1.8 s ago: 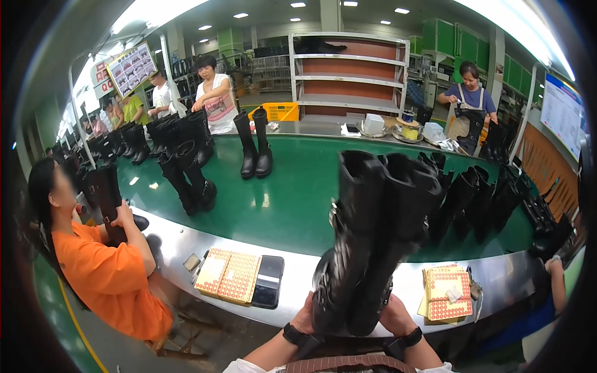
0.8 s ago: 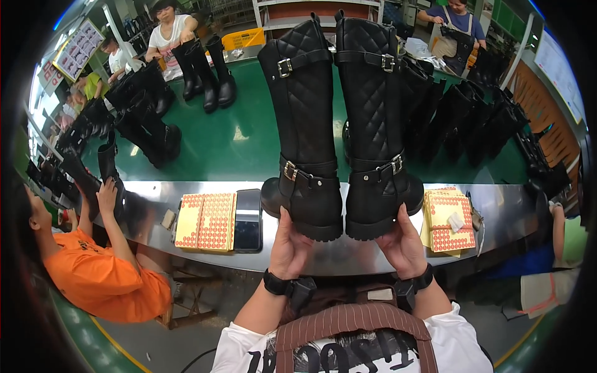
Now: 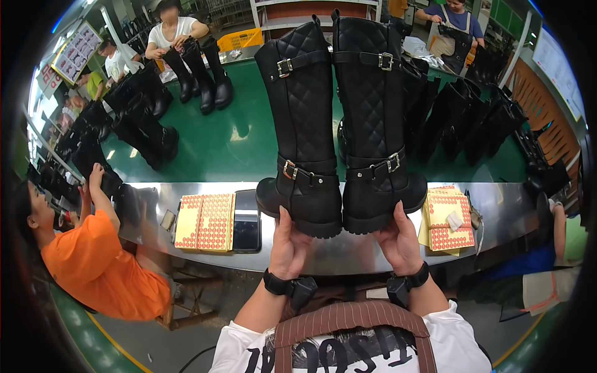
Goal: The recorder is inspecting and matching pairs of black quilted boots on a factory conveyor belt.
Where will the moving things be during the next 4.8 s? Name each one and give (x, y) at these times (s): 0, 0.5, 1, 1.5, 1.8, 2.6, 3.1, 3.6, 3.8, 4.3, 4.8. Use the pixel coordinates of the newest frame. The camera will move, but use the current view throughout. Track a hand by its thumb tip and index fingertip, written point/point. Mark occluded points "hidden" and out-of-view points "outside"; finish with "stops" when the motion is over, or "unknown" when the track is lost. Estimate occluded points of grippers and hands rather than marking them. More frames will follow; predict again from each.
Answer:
black quilted boot: (302, 133) (303, 132) (303, 133) (301, 136) (304, 137) (301, 145) (259, 165) (339, 181) (342, 180) (329, 185) (306, 183)
black quilted boot: (373, 131) (374, 129) (374, 130) (383, 131) (389, 133) (384, 141) (356, 136) (419, 194) (421, 201) (375, 183) (380, 182)
right hand: (401, 202)/(382, 195) (401, 203)/(383, 195) (399, 204)/(384, 197) (394, 211)/(386, 198) (394, 213)/(386, 199) (393, 217)/(380, 200) (382, 218)/(358, 207) (364, 235)/(363, 208) (363, 241)/(363, 215) (360, 250)/(359, 223) (351, 251)/(354, 219)

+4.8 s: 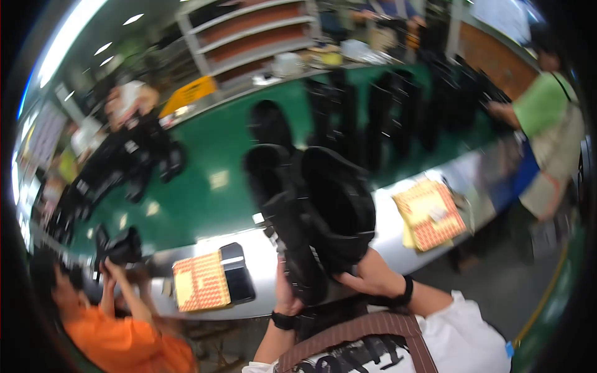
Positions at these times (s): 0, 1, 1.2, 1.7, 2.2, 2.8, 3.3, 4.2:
black quilted boot: (280, 224) (274, 228) (296, 221) (302, 217) (304, 215) (303, 216) (302, 216) (252, 229)
black quilted boot: (336, 214) (348, 220) (348, 220) (348, 220) (348, 220) (348, 220) (348, 220) (298, 236)
small round red sticker: hidden hidden hidden hidden (308, 204) (310, 204) (292, 192) (292, 192)
left hand: (280, 258)/(302, 250) (282, 264)/(299, 257) (284, 254)/(307, 244) (284, 249)/(310, 239) (284, 248)/(310, 237) unknown
right hand: (339, 277)/(333, 246) (432, 197)/(433, 192) (436, 201)/(439, 196) (441, 160)/(444, 157) (308, 198)/(314, 183) (306, 201)/(312, 185) (353, 164)/(351, 122) (312, 266)/(314, 243)

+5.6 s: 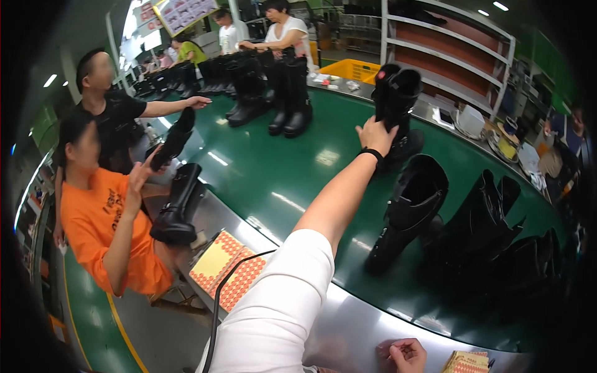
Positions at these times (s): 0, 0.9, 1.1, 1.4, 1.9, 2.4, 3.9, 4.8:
black quilted boot: (382, 101) (408, 193) stops
black quilted boot: (401, 114) (409, 131) stops
black quilted boot: (408, 213) (408, 213) (408, 213) (415, 191) (366, 214) (320, 330) (336, 372) (320, 365)
black quilted boot: (466, 228) (466, 228) (466, 228) (466, 228) (423, 260) (439, 363) outside outside
left hand: (395, 132)/(385, 124) (355, 96)/(354, 96) (372, 221)/(371, 207) (430, 252)/(415, 216) (400, 271)/(385, 257) (333, 370)/(327, 363) outside (305, 368)/(221, 354)
right hand: (392, 347)/(394, 344) (384, 339)/(384, 337) (382, 338)/(382, 336) (381, 338)/(382, 335) (373, 361)/(419, 322) outside/(394, 357) (365, 371)/(385, 352) (354, 366)/(367, 351)

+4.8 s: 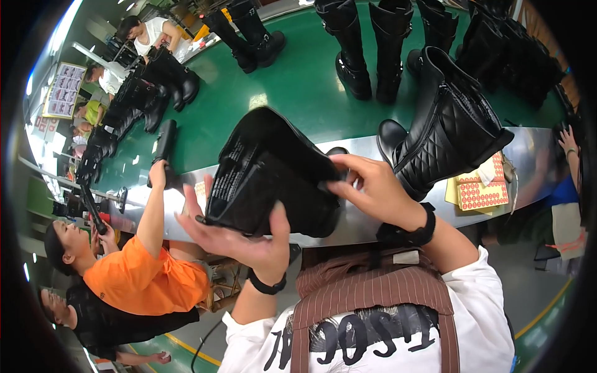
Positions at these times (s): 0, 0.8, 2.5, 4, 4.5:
black quilted boot: (275, 182) (276, 185) (280, 175) (303, 97) (310, 102)
black quilted boot: (446, 126) (446, 126) (441, 152) (369, 80) (372, 90)
left hand: (273, 199)/(185, 206) (332, 225)/(319, 206) (318, 204)/(330, 181) (286, 174)/(314, 156) (289, 178)/(317, 160)
right hand: (333, 187)/(333, 168) (321, 194)/(337, 218) (424, 191)/(397, 173) (417, 154)/(392, 149) (416, 159)/(391, 152)

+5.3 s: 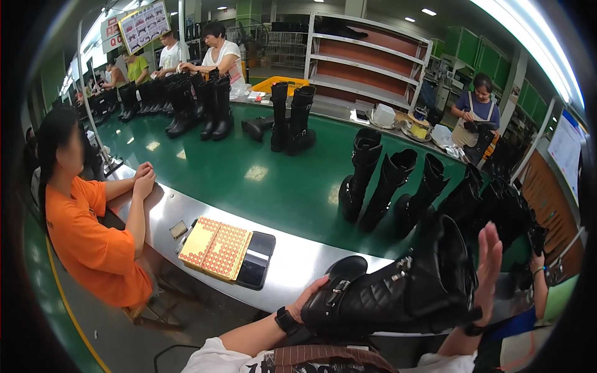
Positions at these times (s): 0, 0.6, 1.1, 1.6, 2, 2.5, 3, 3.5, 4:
black quilted boot: (378, 297) (323, 201) (330, 121) (335, 136) (323, 130) stops
black quilted boot: (429, 280) (357, 221) (347, 120) (349, 138) (345, 134) stops
pair of black quilted boots: (375, 182) (375, 182) (375, 182) (375, 182) (375, 182) (355, 174) (264, 169) (137, 178) (137, 178)
black quilted boot: (459, 200) (459, 200) (459, 200) (459, 200) (459, 200) (459, 200) (459, 200) (459, 200) (439, 208)
left hand: (325, 276)/(350, 281) (305, 264)/(333, 267) (314, 259)/(329, 261) (303, 261)/(312, 262) (303, 259)/(312, 262) (304, 257)/(310, 259) (300, 256)/(306, 258) (298, 256)/(303, 259) (294, 254)/(300, 256)
right hand: (442, 292)/(485, 244) (375, 178)/(375, 163) (347, 94)/(359, 94) (349, 109)/(350, 97) (359, 97)/(366, 85) (344, 159)/(357, 145) (259, 152)/(267, 141) (390, 176)/(408, 149) (431, 190)/(446, 182)

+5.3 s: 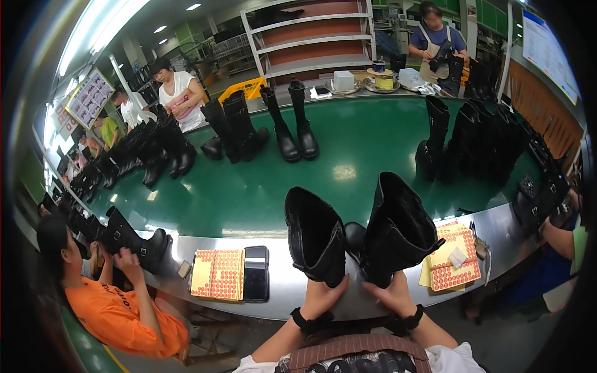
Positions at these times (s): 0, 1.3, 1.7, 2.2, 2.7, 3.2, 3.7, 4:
black quilted boot: (317, 238) (321, 247) (307, 250) (299, 245) (320, 248) (291, 240) stops
black quilted boot: (394, 231) (433, 227) (433, 227) (433, 227) (433, 227) (433, 227) (422, 229) (416, 234)
left hand: (347, 277)/(339, 259) (334, 302)/(338, 283) (304, 273)/(238, 247) (328, 295)/(324, 280) (329, 290)/(325, 277) (323, 282)/(309, 271) (367, 289)/(361, 281) (380, 279)/(376, 285)
right hand: (364, 288)/(382, 255) (376, 281)/(382, 259) (336, 260)/(336, 238) (337, 288)/(345, 287) (348, 275)/(353, 292) (399, 295)/(410, 294) (392, 281)/(396, 265) (388, 286)/(390, 266)

